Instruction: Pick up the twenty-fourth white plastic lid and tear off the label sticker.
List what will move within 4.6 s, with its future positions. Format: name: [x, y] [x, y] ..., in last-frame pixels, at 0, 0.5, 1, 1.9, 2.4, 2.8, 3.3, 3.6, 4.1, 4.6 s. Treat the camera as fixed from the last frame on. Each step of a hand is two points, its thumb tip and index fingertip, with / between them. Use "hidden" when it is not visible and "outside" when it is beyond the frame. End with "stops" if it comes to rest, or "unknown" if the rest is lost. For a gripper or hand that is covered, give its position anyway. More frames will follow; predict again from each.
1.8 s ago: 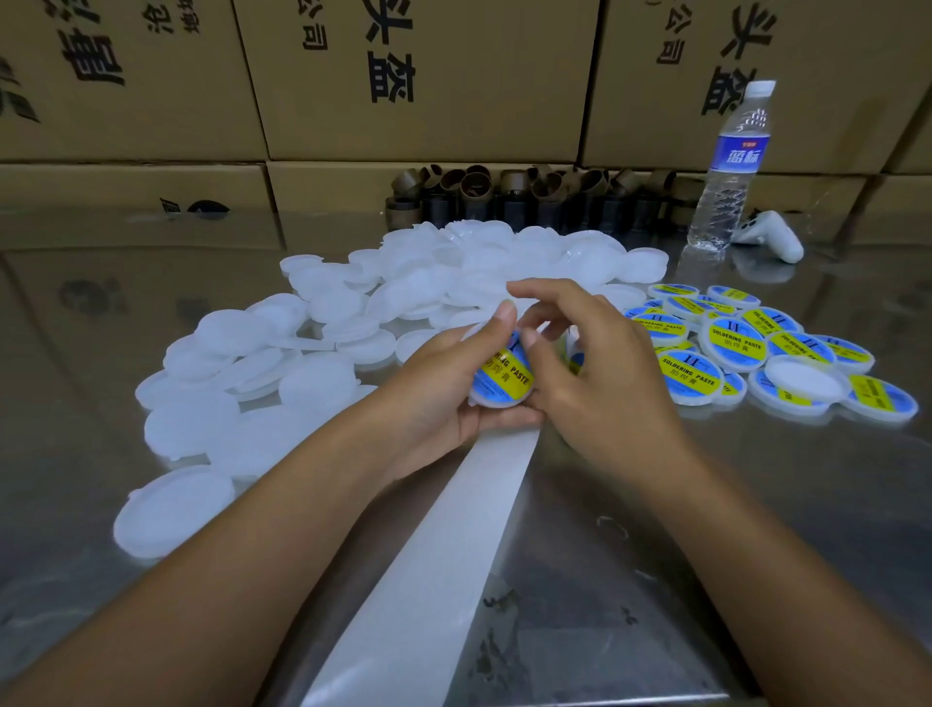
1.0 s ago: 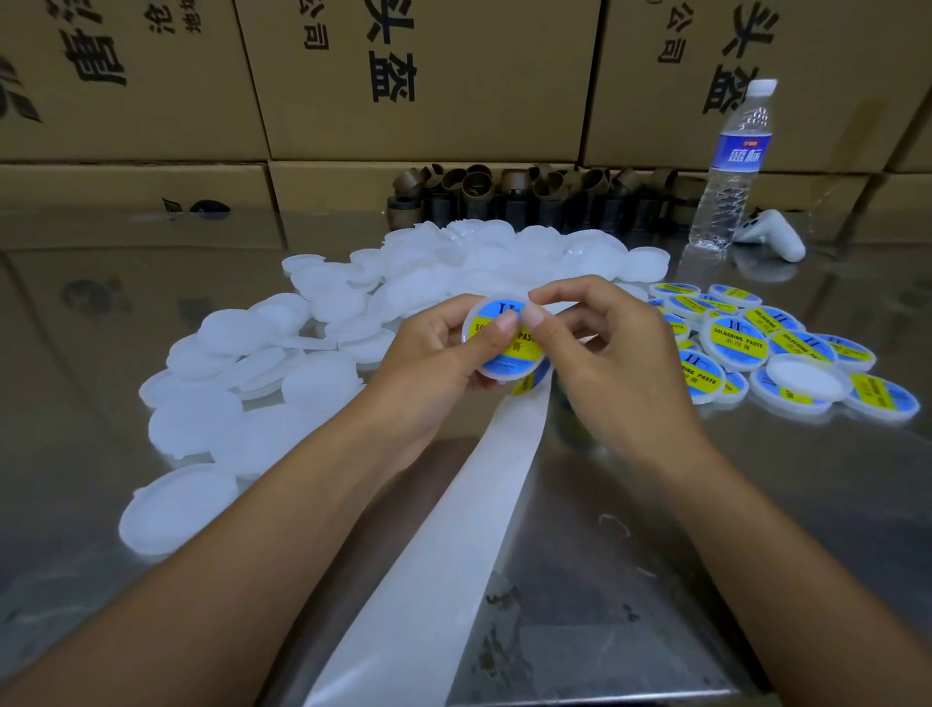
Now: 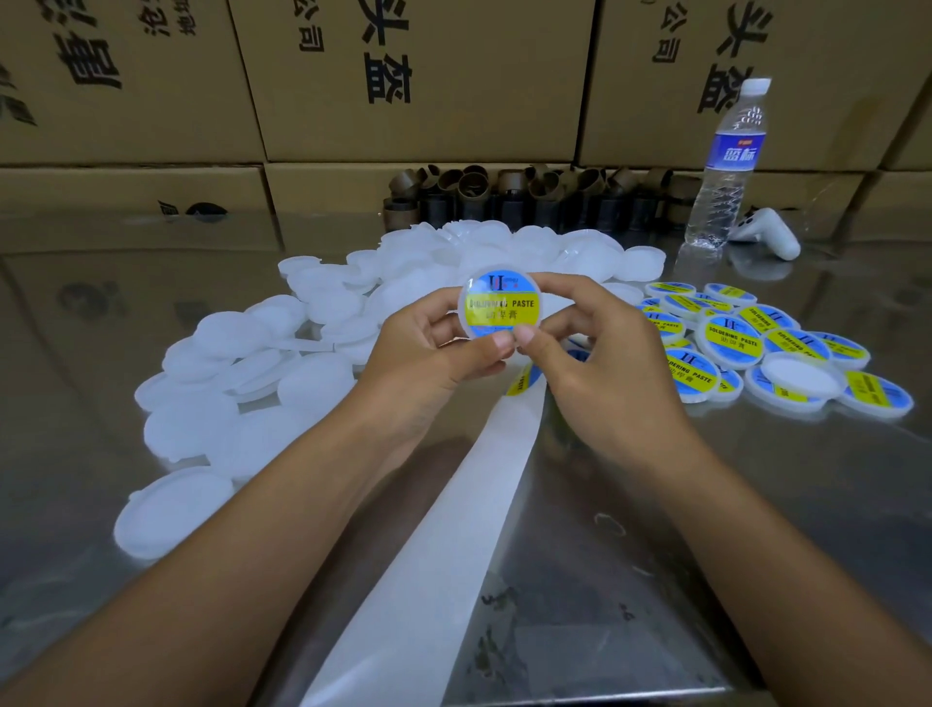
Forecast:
white plastic lid with label: [499, 305] [710, 278] [735, 326] [745, 402] stops
white plastic lid: [411, 346] [411, 346] [428, 348] [492, 356] [474, 336] [460, 338] [447, 344] [439, 356] [440, 346] [451, 346]
round blue and yellow sticker: [526, 378] [526, 378] [526, 378] [526, 378] [526, 378] [526, 378] [530, 367] [518, 346] [498, 332] [507, 346]
left hand: [509, 333]/[506, 299] [425, 317]/[434, 296] [434, 364]/[438, 342] [474, 316]/[494, 306] [493, 298]/[513, 288] [472, 295]/[493, 292] [461, 304]/[475, 294] [459, 315]/[474, 312] [489, 325]/[496, 326] [501, 333]/[498, 328]
right hand: [509, 322]/[511, 280] [731, 287]/[738, 256] [713, 310]/[748, 306] [509, 330]/[497, 314] [490, 321]/[497, 336] [562, 298]/[572, 322] [521, 367]/[528, 335] [529, 354]/[524, 313] [509, 324]/[527, 311] [519, 330]/[521, 292]

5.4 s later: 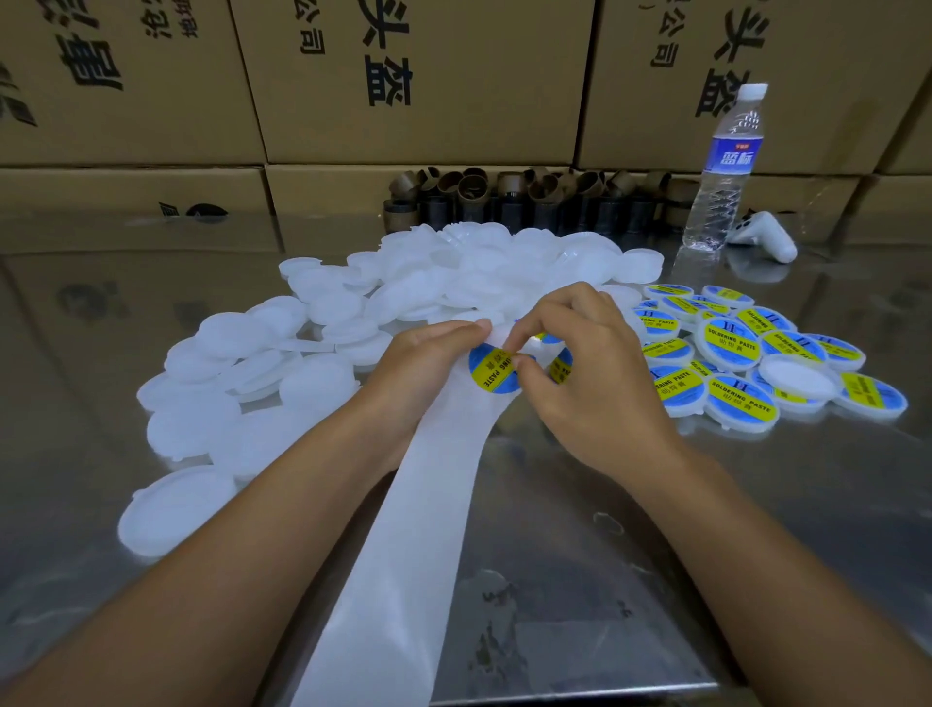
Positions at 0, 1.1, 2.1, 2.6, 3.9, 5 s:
white plastic lid: hidden [461, 341] [493, 370] [495, 370] [497, 370] [498, 359]
round blue and yellow sticker: [497, 367] [549, 242] [503, 376] [501, 376] [500, 376] [497, 360]
left hand: [484, 324]/[505, 340] [430, 261]/[474, 296] [460, 269]/[536, 343] [466, 272]/[543, 328] [464, 268]/[530, 340] [497, 283]/[544, 327]
right hand: [520, 359]/[504, 351] [555, 292]/[564, 238] [511, 345]/[465, 367] [508, 351]/[463, 367] [495, 363]/[463, 366] [506, 325]/[504, 287]

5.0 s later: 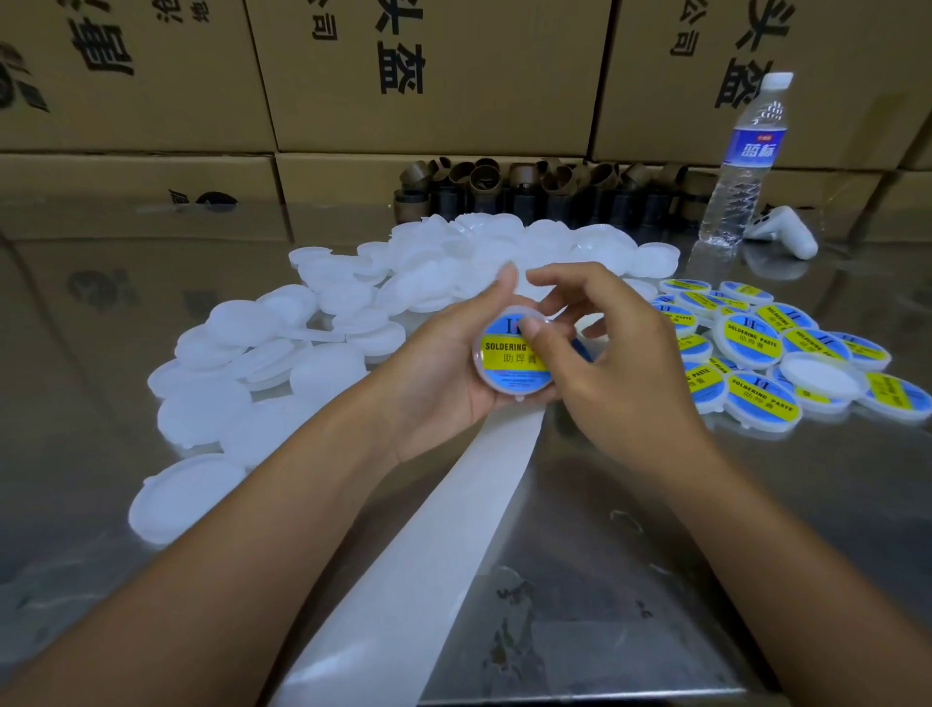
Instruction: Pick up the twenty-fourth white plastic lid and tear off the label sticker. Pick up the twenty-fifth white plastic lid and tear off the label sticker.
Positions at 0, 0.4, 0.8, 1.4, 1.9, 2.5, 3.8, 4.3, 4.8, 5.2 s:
white plastic lid: [514, 351] [507, 327] [522, 313] [529, 295] [517, 288] [711, 303] hidden [691, 399] stops
white plastic lid: [328, 373] [328, 373] [328, 373] [328, 373] [328, 373] [328, 373] hidden [448, 361] [502, 295] [505, 303]
round blue and yellow sticker: [514, 351] [507, 327] [522, 313] [530, 295] [519, 288] [711, 302] hidden [692, 396] stops
left hand: [515, 272]/[562, 319] [514, 296]/[545, 288] [526, 308]/[545, 287] [531, 326]/[530, 291] [515, 311]/[524, 287] [414, 338]/[423, 312] [389, 342]/[446, 290] [459, 313]/[473, 243] [448, 257]/[463, 260] [470, 276]/[490, 271]
right hand: [523, 316]/[522, 277] [543, 286]/[545, 274] [544, 294]/[550, 295] [542, 292]/[551, 274] [533, 313]/[534, 259] [742, 301]/[743, 291] [583, 300]/[588, 265] [417, 402]/[477, 347] [494, 329]/[531, 292] [501, 301]/[518, 290]

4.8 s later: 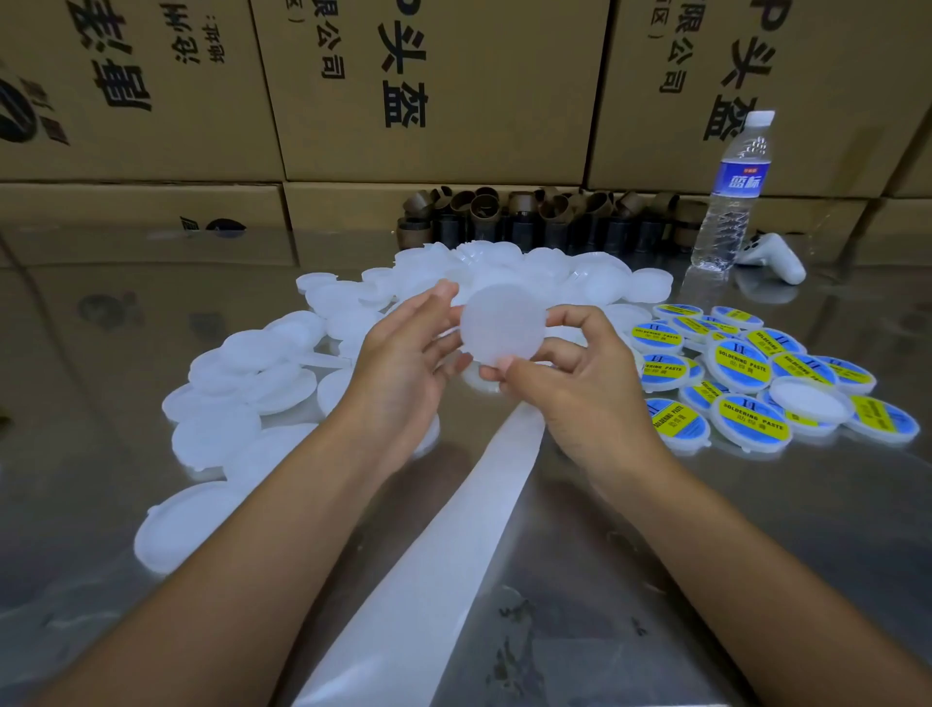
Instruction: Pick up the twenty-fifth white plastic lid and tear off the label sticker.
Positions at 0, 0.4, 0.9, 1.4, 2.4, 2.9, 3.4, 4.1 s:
white plastic lid: [502, 325] [505, 333] [476, 345] [465, 350] [449, 363] [445, 345] stops
label roll with trailing backing strip: [572, 353] [577, 364] [582, 376] [586, 387] [570, 370] [560, 380] [558, 389] [552, 394]
round blue and yellow sticker: [542, 382] [542, 382] [542, 382] [542, 382] [510, 347] [512, 355] [518, 363] [511, 388]
left hand: [451, 289]/[465, 290] [472, 306]/[491, 302] [484, 305]/[509, 310] [472, 311]/[497, 306] [494, 339]/[494, 333] [503, 354]/[497, 314] [514, 355]/[509, 328] [496, 344]/[495, 330]
right hand: [495, 357]/[530, 322] [501, 331]/[517, 320] [504, 338]/[502, 342] [597, 343]/[616, 320] [523, 330]/[523, 332] [527, 342]/[535, 306] [524, 349]/[518, 324] [521, 324]/[530, 387]

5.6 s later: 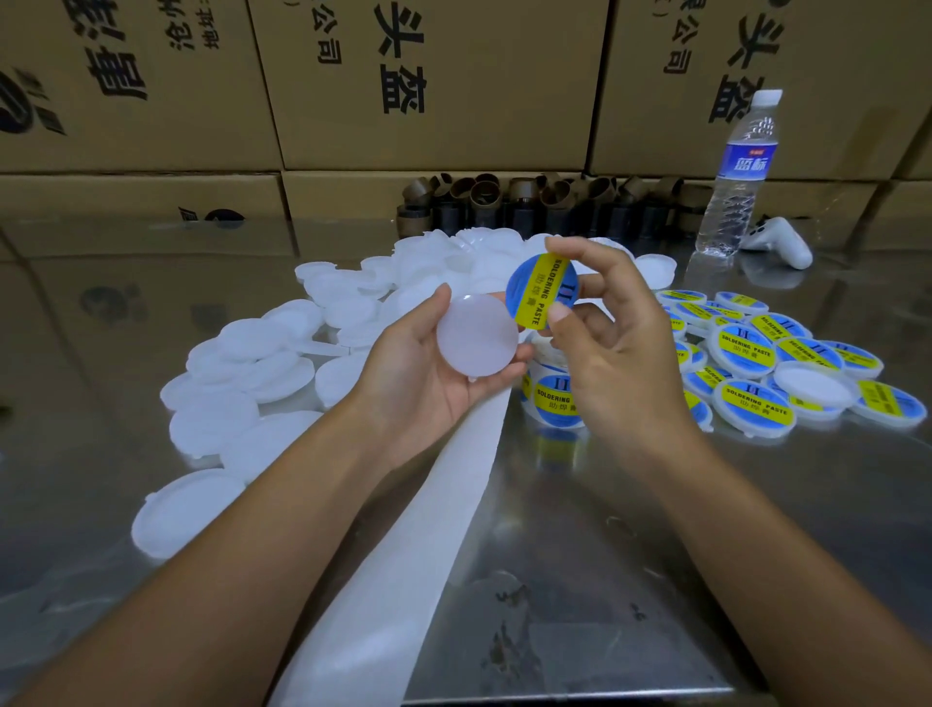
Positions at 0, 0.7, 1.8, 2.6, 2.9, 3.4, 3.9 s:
white plastic lid: [478, 334] [491, 355] [498, 354] [501, 351] [486, 349] [493, 336] [512, 310]
round blue and yellow sticker: [542, 292] [503, 351] [504, 357] [501, 351] [486, 349] [496, 336] [512, 310]
left hand: [447, 290]/[507, 310] [470, 286]/[538, 318] [458, 282]/[551, 326] [520, 317]/[548, 332] [508, 309]/[541, 322] [497, 291]/[534, 294] [511, 320]/[517, 297]
right hand: [551, 309]/[543, 247] [536, 348]/[467, 323] [507, 352]/[458, 321] [516, 337]/[512, 283] [509, 320]/[520, 299] [525, 307]/[521, 345] [521, 308]/[537, 336]

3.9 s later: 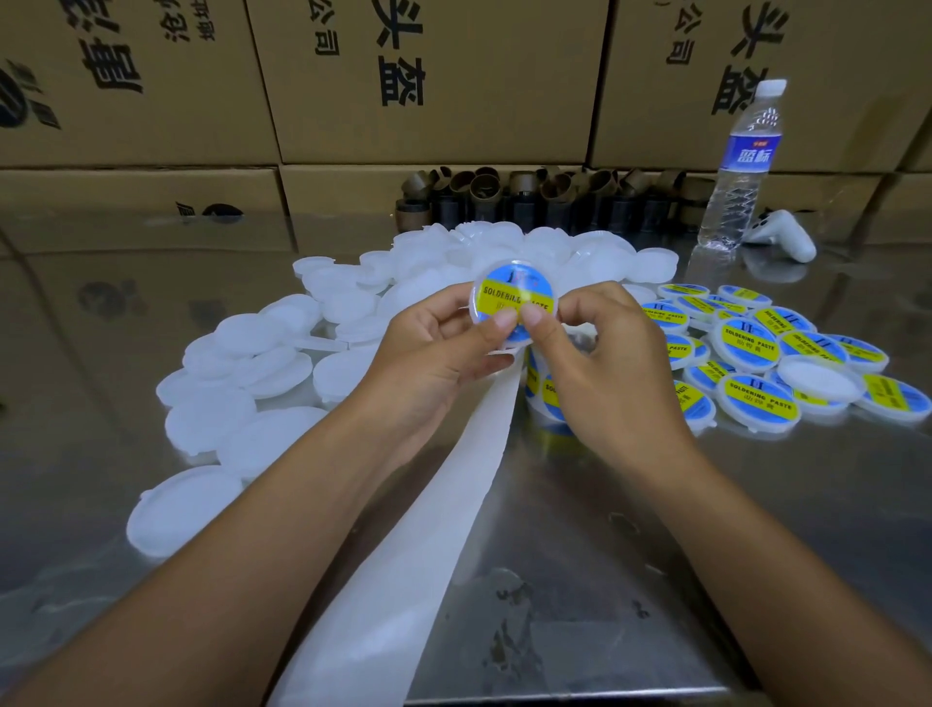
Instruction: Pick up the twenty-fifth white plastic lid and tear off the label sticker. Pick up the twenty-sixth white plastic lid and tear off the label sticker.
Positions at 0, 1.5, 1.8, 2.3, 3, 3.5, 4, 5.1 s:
white plastic lid: hidden hidden [383, 344] [385, 326] [506, 313] [450, 319] [449, 353] [468, 358]
label roll with trailing backing strip: [549, 386] [549, 386] [549, 386] [549, 386] [549, 386] [549, 386] [568, 363] [592, 339]
left hand: [512, 314]/[518, 290] [457, 302]/[460, 299] [379, 369]/[372, 338] [396, 334]/[366, 296] [498, 272]/[488, 256] [441, 276]/[463, 270] [456, 310]/[476, 309] [478, 261]/[522, 317]
right hand: [522, 301]/[538, 330] [647, 294]/[698, 241] [637, 297]/[673, 243] [619, 293]/[638, 242] [518, 311]/[522, 301] [534, 334]/[509, 306] [555, 367]/[531, 350] [540, 294]/[569, 288]

